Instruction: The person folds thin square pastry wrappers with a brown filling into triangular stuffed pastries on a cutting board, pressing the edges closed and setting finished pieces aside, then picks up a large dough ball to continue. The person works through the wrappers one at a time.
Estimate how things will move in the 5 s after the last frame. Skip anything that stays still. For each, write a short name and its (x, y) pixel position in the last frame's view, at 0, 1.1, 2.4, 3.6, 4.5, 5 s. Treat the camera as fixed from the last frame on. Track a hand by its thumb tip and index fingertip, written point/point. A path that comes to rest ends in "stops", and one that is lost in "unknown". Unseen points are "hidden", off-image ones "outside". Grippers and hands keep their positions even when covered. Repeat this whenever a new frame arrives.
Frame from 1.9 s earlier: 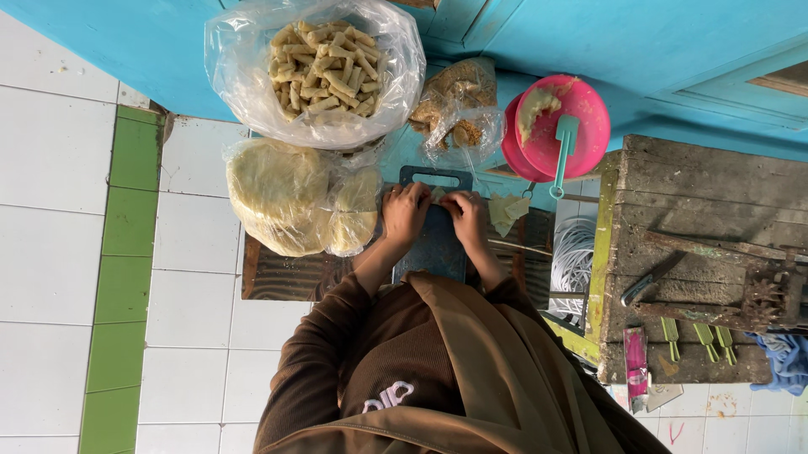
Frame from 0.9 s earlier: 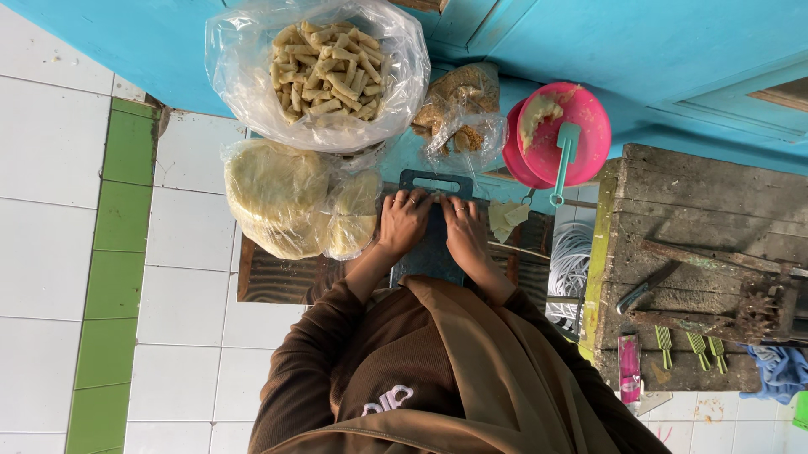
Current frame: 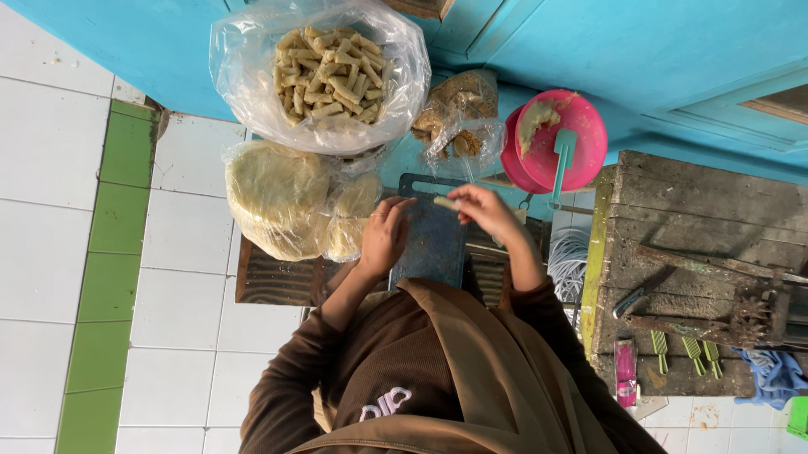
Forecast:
small clear plastic bag of cut wrappers: (352, 217) (363, 202) (400, 207) (395, 225) (390, 243) (384, 252)
left hand: (406, 218)/(411, 201) (348, 226)/(355, 224) (341, 219)/(363, 204) (371, 232)/(383, 215) (360, 221)/(375, 205) (347, 219)/(370, 213)
right hand: (456, 202)/(448, 195) (387, 217)/(381, 205) (405, 240)/(410, 187) (420, 211)/(416, 201) (422, 219)/(391, 210) (422, 218)/(416, 201)

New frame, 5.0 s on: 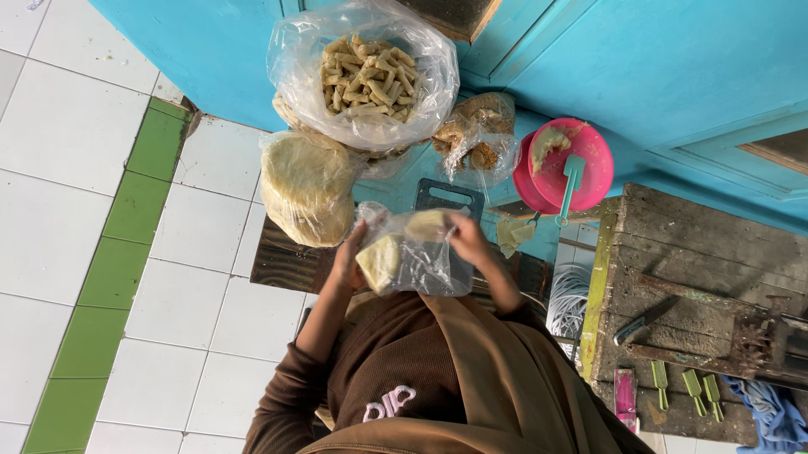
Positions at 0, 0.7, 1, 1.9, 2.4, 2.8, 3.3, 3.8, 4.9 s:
small clear plastic bag of cut wrappers: (395, 256) (364, 224) (390, 241) (350, 227) (343, 238) stops
stack of triangular pastry wrappers: (427, 226) (437, 225) (442, 221) (442, 221) (434, 220) stops
left hand: (362, 222)/(385, 219) (359, 245)/(328, 217) (377, 249)/(375, 230) (358, 235)/(333, 216) (428, 264)/(426, 239) (424, 337)/(454, 305) (443, 428)/(487, 416) (494, 358)/(529, 347) outside
right hand: (434, 228)/(430, 213) (455, 245)/(448, 228) (410, 237)/(388, 212) (415, 229)/(413, 221) (424, 226)/(446, 215) (425, 222)/(447, 209) (424, 218)/(445, 202) (423, 212)/(445, 196) (421, 207)/(441, 192)

